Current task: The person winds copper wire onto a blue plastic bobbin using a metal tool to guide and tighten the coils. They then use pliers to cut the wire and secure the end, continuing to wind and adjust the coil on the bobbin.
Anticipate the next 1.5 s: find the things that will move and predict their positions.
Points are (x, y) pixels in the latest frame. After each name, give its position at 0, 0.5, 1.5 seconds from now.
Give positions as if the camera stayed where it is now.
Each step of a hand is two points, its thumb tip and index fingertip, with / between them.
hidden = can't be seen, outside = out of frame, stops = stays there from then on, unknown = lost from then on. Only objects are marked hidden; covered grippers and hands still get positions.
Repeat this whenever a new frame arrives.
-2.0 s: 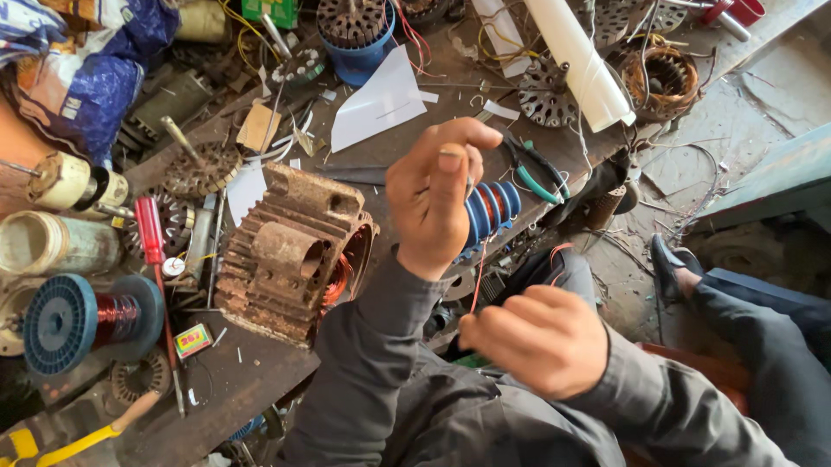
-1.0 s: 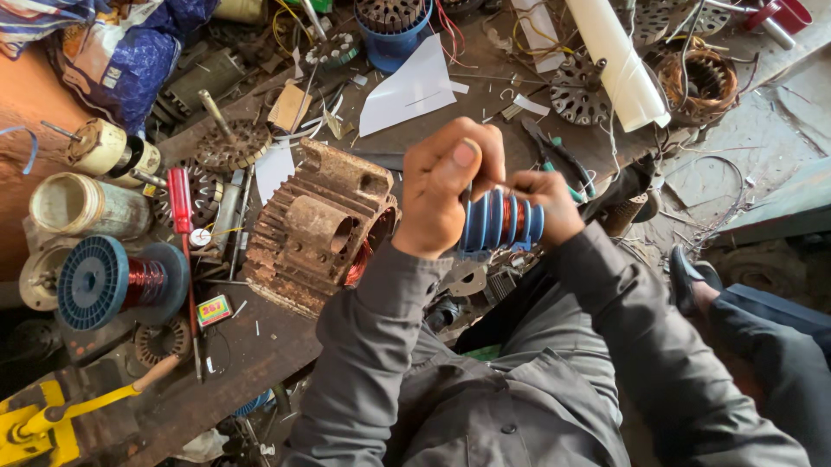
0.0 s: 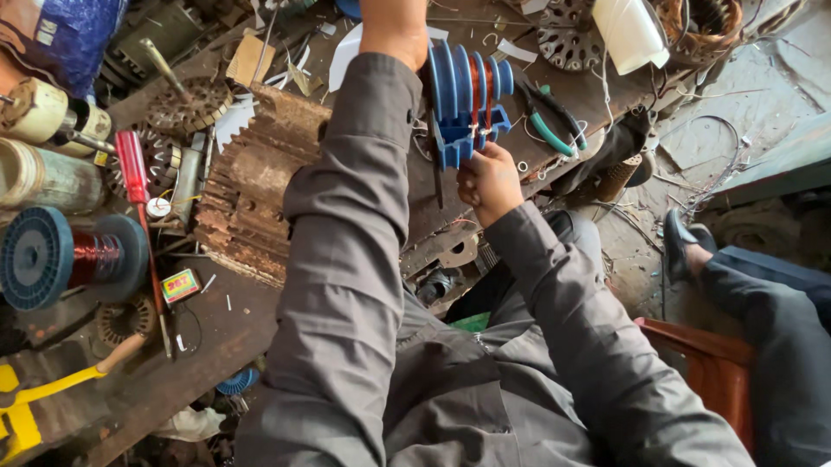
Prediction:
blue plastic bobbin with metal handle: (472, 127) (474, 122) (480, 161)
thin copper wire strand: (475, 125) (475, 198) (473, 223)
right hand: (465, 156)/(466, 153) (482, 240)/(479, 226) (462, 249)/(461, 246)

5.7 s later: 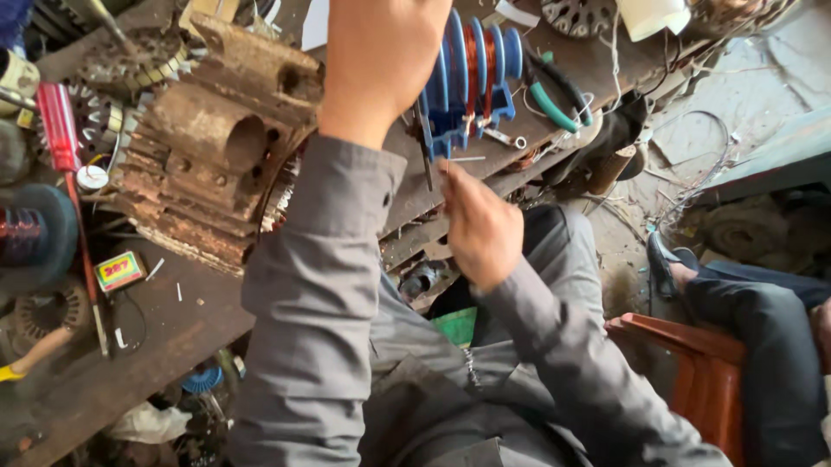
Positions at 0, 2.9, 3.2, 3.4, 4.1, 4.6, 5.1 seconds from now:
blue plastic bobbin with metal handle: hidden hidden (497, 115) (518, 160) (498, 149) (522, 137) (508, 162)
thin copper wire strand: (454, 148) (475, 198) hidden hidden hidden hidden hidden
right hand: (453, 191)/(444, 165) (483, 244)/(473, 228) (537, 110)/(513, 107) (530, 55)/(526, 30) (472, 150)/(472, 154) (516, 230)/(513, 221) (504, 95)/(495, 91)

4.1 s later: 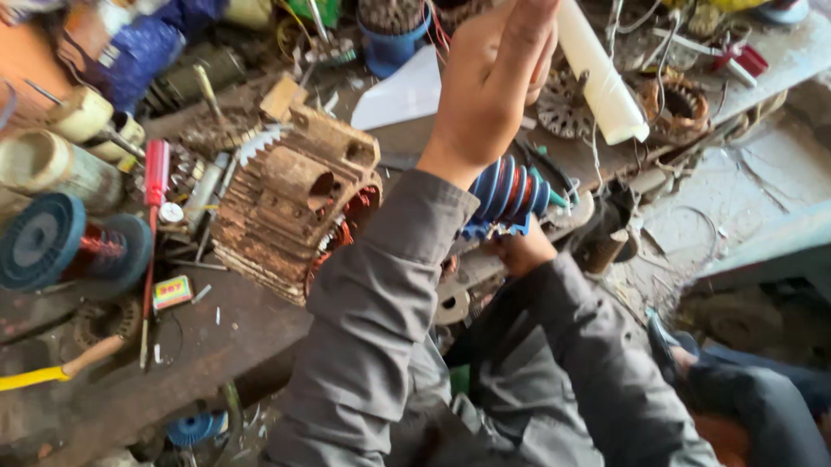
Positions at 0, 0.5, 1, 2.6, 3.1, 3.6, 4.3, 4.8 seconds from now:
blue plastic bobbin with metal handle: (506, 195) (523, 188) (513, 203) (507, 206) (515, 205) (513, 204) (508, 203) (498, 203)
left hand: (533, 10)/(539, 70) outside (564, 19)/(578, 65) (541, 35)/(552, 57) (561, 47)/(565, 88) (552, 50)/(541, 97) (537, 43)/(515, 101) (514, 46)/(501, 100)
right hand: (484, 214)/(484, 218) (520, 266)/(517, 259) (511, 172)/(504, 169) (554, 154)/(535, 154) (522, 301)/(517, 291) (490, 281)/(494, 285) (498, 307)/(494, 295) (493, 274)/(484, 256)

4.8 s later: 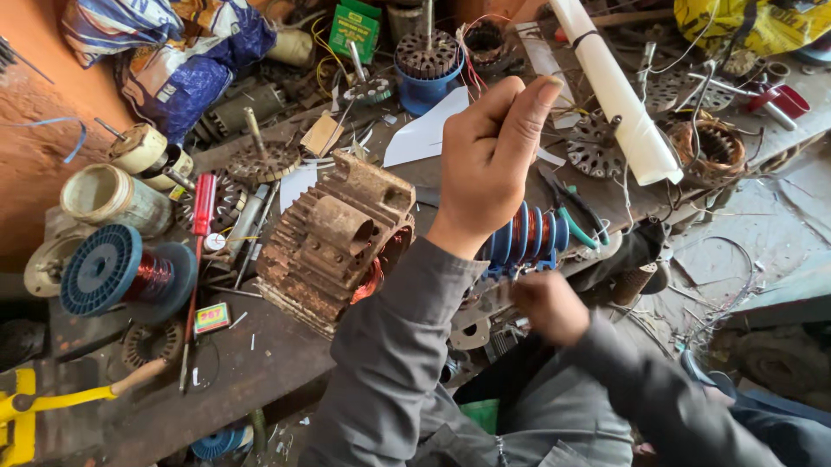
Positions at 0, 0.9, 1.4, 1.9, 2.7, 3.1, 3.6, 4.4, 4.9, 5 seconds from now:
blue plastic bobbin with metal handle: (525, 239) (530, 253) (553, 239) (547, 239) (548, 244) (554, 245) (553, 244) (552, 247) (535, 258) (554, 247)
thin copper wire strand: (513, 272) (526, 229) (526, 301) (511, 297) (512, 306) (513, 310) (521, 289) hidden hidden hidden
left hand: (545, 97)/(530, 142) (557, 115)/(535, 162) (587, 109)/(559, 153) (564, 104)/(553, 149) (577, 119)/(562, 157) (572, 115)/(564, 139) (574, 114)/(563, 146) (594, 128)/(586, 149) (589, 130)/(600, 126) (596, 128)/(602, 130)
right hand: (514, 299)/(505, 280) (562, 241)/(545, 232) (548, 345)/(539, 338) (518, 327)/(513, 315) (589, 268)/(565, 258) (529, 349)/(522, 342) (519, 319)/(506, 309) (570, 227)/(550, 216) (582, 257)/(567, 250) (550, 204)/(541, 184)

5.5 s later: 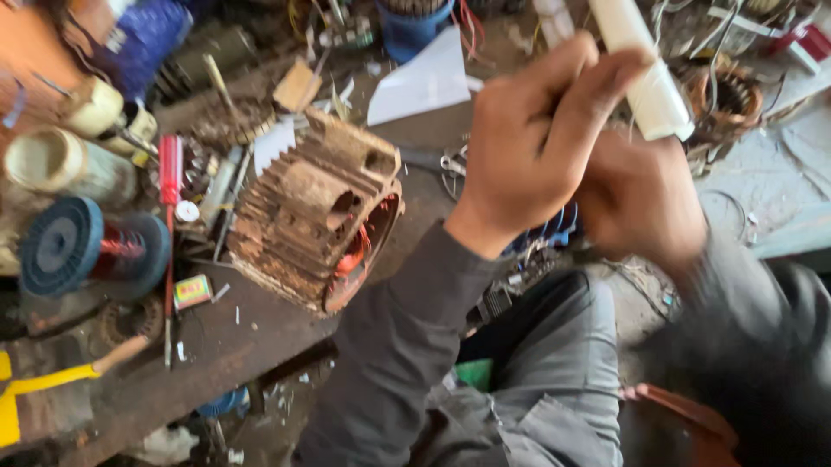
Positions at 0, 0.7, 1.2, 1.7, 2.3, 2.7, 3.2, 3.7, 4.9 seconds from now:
blue plastic bobbin with metal handle: (548, 228) (556, 213) (492, 204) (522, 220) (570, 218) (578, 240) (552, 200) (568, 160) (575, 173)
thin copper wire strand: hidden (521, 244) (535, 261) (594, 247) (797, 197) (583, 222) (506, 231) (511, 229) hidden
left hand: (622, 76)/(633, 75) (574, 97)/(550, 122) (445, 95)/(447, 105) (501, 115)/(506, 137) (552, 157)/(547, 160) (561, 204)/(557, 186) (534, 122)/(529, 124) outside (574, 17)/(579, 23)
right hand: (573, 189)/(561, 185) (528, 290)/(507, 275) (568, 303)/(548, 314) (549, 175)/(543, 171) (750, 148)/(752, 135) (586, 62)/(584, 67) (494, 243)/(487, 241) (502, 276)/(498, 261) (599, 220)/(576, 205)

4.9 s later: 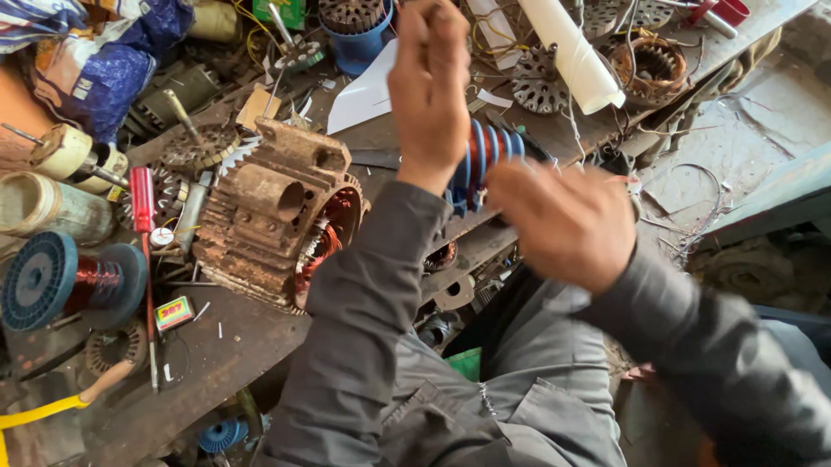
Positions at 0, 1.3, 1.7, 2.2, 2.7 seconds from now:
blue plastic bobbin with metal handle: (486, 158) (494, 191) (509, 182) (508, 180) (500, 189)
left hand: (444, 27)/(460, 32) (453, 117)/(472, 99) (475, 130)/(483, 100) (488, 124)/(490, 103) (473, 145)/(483, 117)
right hand: (519, 197)/(495, 187) (479, 226)/(476, 225) (520, 165)/(514, 156) (524, 280)/(515, 278) (488, 290)/(488, 287)

